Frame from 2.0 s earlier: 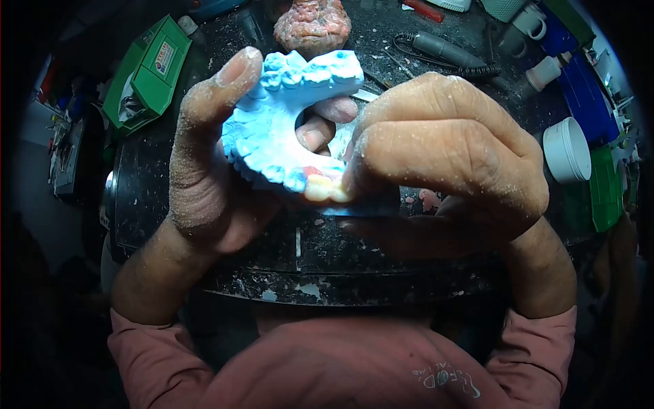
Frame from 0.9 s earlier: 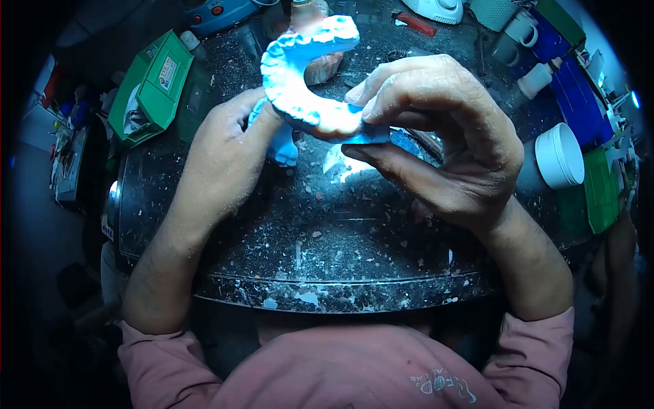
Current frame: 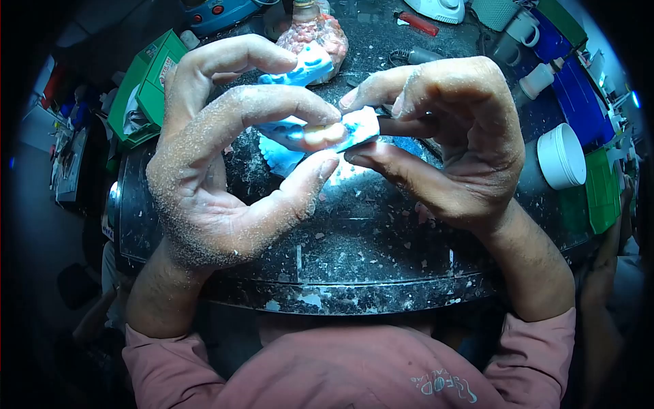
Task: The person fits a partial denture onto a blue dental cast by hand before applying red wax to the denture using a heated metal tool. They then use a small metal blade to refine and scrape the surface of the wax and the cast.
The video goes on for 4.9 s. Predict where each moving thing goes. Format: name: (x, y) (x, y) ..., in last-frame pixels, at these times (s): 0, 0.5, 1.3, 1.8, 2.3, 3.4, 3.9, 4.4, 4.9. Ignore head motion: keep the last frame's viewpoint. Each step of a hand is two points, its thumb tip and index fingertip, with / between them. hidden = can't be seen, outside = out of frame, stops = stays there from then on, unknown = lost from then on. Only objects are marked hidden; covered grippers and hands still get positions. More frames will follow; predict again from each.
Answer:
blue horseshoe-shaped lower dental cast: (296, 115) (284, 101) (286, 91) (303, 116) (301, 167) (333, 163) (332, 165) (335, 166) (341, 160)
small ivory denture tooth piece: (333, 132) (332, 125) (349, 109) (352, 104) (338, 134) hidden hidden hidden (364, 121)
left hand: (296, 163)/(304, 114) (312, 170)/(305, 76) (242, 92)/(284, 40) (299, 169)/(280, 30) (286, 106)/(312, 91) (367, 200)/(333, 105) (363, 205)/(330, 104) (369, 211)/(329, 104) (374, 198)/(346, 122)
right hand: (375, 149)/(411, 82) (378, 152)/(412, 87) (380, 133)/(404, 56) (388, 124)/(384, 47) (376, 139)/(354, 81) (358, 140)/(357, 121) (355, 145)/(351, 125) (361, 147)/(364, 140) (371, 126)/(363, 126)

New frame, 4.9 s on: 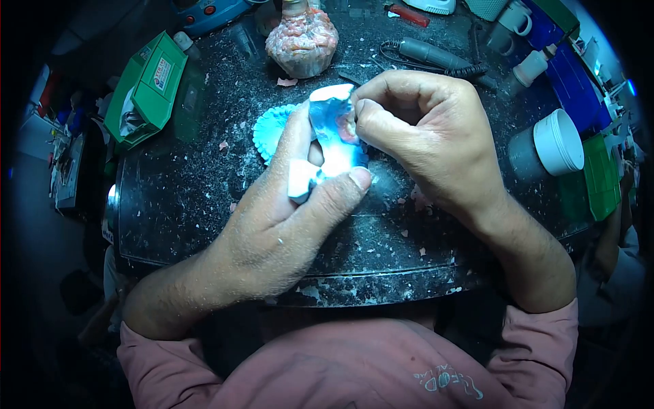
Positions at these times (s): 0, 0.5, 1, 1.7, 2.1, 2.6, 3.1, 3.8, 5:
blue horseshoe-shaped lower dental cast: (332, 146) (327, 136) (283, 126) (330, 135) (387, 28) (374, 57) (357, 50) (338, 55) (309, 77)
blue upper dental cast: (272, 131) (272, 131) hidden hidden (282, 131) (239, 96) (264, 81) (283, 66) (281, 84)
left hand: (366, 181)/(337, 111) (352, 164)/(333, 102) (265, 63)/(316, 109) (318, 114)/(312, 101) (276, 137)/(248, 108) (227, 77)/(272, 65) (224, 60)/(297, 61) (293, 113)/(278, 24) (324, 119)/(298, 44)
right hand: (361, 112)/(354, 113) (360, 113)/(352, 110) (369, 111)/(398, 117) (346, 105)/(316, 99) outside (450, 17)/(352, 28) (432, 19)/(354, 27) (344, 152)/outside (340, 154)/(318, 48)

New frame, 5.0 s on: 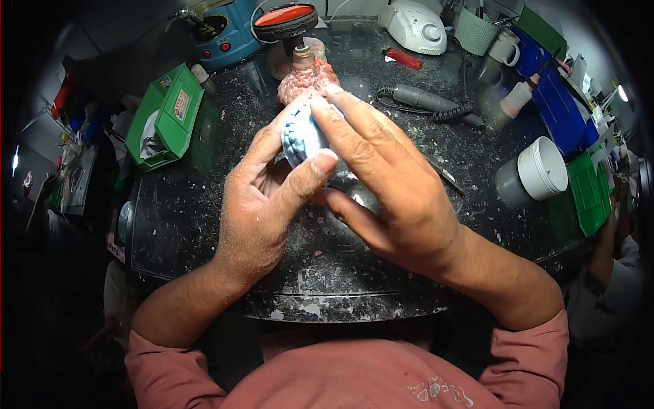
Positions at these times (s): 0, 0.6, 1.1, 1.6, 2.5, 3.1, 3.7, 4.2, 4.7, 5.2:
blue horseshoe-shaped lower dental cast: (317, 133) (336, 193) (338, 203) (335, 212) (332, 195) (323, 188) (312, 191) (309, 196) (312, 200) (312, 201)
blue upper dental cast: (295, 138) (320, 146) (322, 157) (324, 166) (319, 155) (314, 150) (302, 156) (297, 162) (304, 170) (304, 171)
left hand: (327, 169)/(308, 101) (322, 220)/(280, 123) (328, 241)/(284, 126) (324, 232)/(290, 132) (310, 200)/(307, 126) (309, 201)/(306, 123) (311, 205)/(311, 126) (307, 202)/(313, 126) (308, 195)/(317, 129) (313, 198)/(319, 128)
right hand: (340, 193)/(324, 112) (358, 212)/(377, 101) (354, 224)/(376, 105) (351, 229)/(372, 121) (351, 210)/(361, 114) (354, 199)/(356, 114) (354, 202)/(349, 115) (354, 196)/(345, 120) (353, 190)/(340, 122) (352, 190)/(337, 124)

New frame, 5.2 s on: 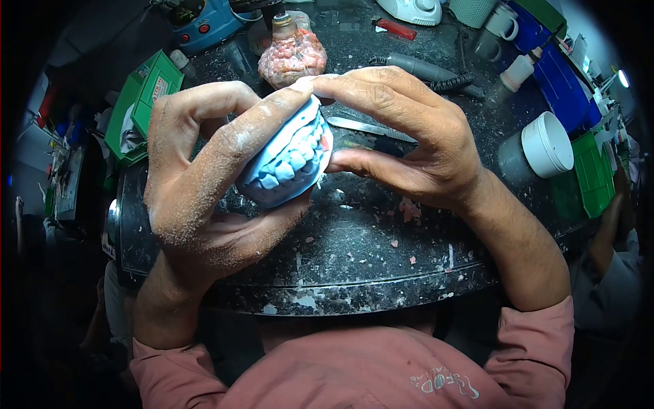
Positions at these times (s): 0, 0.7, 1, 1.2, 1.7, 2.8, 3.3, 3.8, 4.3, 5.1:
blue horseshoe-shaped lower dental cast: (294, 182) (297, 187) (297, 187) (293, 181) (295, 164) (301, 143) (302, 147) (307, 154) (311, 156) (311, 158)
blue upper dental cast: (283, 148) (290, 153) (290, 151) (281, 146) (277, 126) (269, 111) (272, 115) (279, 120) (282, 123) (285, 125)
left hand: (297, 179)/(296, 95) (282, 176)/(302, 103) (287, 175)/(305, 100) (295, 175)/(304, 97) (302, 179)/(292, 85) (277, 168)/(246, 69) (282, 171)/(247, 67) (276, 179)/(248, 73) (276, 181)/(257, 72) (277, 183)/(263, 72)
right hand: (342, 167)/(320, 90) (343, 165)/(318, 90) (341, 165)/(317, 94) (343, 166)/(322, 92) (347, 160)/(334, 80) (365, 129)/(367, 119) (364, 121)/(359, 109) (374, 85)/(367, 100) (358, 109)/(335, 78) (366, 106)/(355, 98)

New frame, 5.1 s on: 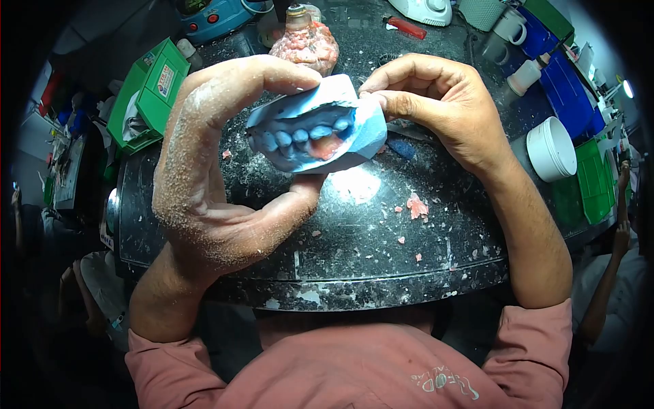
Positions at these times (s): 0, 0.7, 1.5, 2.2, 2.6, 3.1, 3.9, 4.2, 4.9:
blue horseshoe-shaped lower dental cast: (329, 148) (331, 146) (330, 172) (326, 177) (326, 177) (326, 175) (327, 173) (330, 173) (323, 154)
blue upper dental cast: (302, 115) (304, 109) (318, 150) (263, 120) (262, 136) hidden hidden hidden hidden
small ivory denture tooth piece: hidden hidden (364, 99) (348, 122) (350, 145) (346, 171) (348, 171) (351, 173) (338, 159)
left hand: (288, 174)/(286, 58) (295, 173)/(286, 65) (311, 182)/(320, 114) (259, 137)/(275, 90) (287, 139)/(290, 97) (308, 196)/(317, 166) (308, 189)/(314, 166) (309, 189)/(318, 166) (297, 172)/(308, 154)
right hand: (381, 100)/(369, 92) (420, 56)/(410, 94) (385, 103)/(364, 87) (371, 124)/(353, 108) (364, 152)/(349, 132) (360, 182)/(347, 161) (363, 165)/(357, 157) (364, 172)/(360, 163) (368, 166)/(356, 140)

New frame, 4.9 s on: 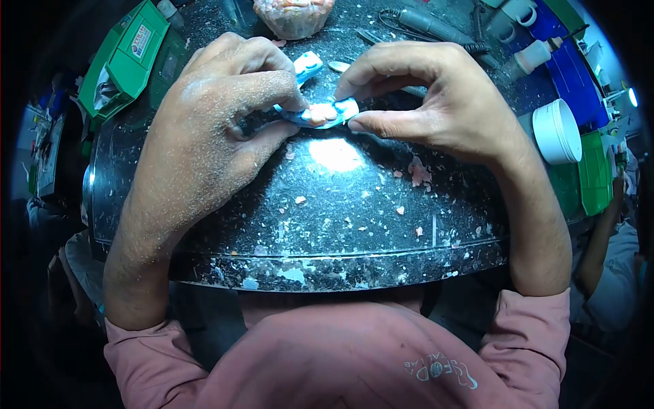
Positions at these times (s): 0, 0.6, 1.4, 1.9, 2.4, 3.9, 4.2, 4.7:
blue horseshoe-shaped lower dental cast: (312, 104) outside outside outside outside outside (284, 4) (267, 46)
small ivory denture tooth piece: (329, 111) (298, 66) (299, 98) (294, 80) (295, 74) (295, 48) (332, 10) (335, 30)
left hand: (280, 126)/(293, 104) (228, 78)/outside (261, 144)/outside (261, 136)/outside (259, 110)/outside (96, 54)/outside (199, 44)/(273, 3) (301, 105)/outside
right hand: (366, 122)/(352, 92) (341, 133)/(372, 35) (353, 136)/(329, 75) (342, 124)/(324, 53) (339, 111)/(320, 39) (353, 101)/(376, 14) (410, 46)/outside (387, 48)/outside

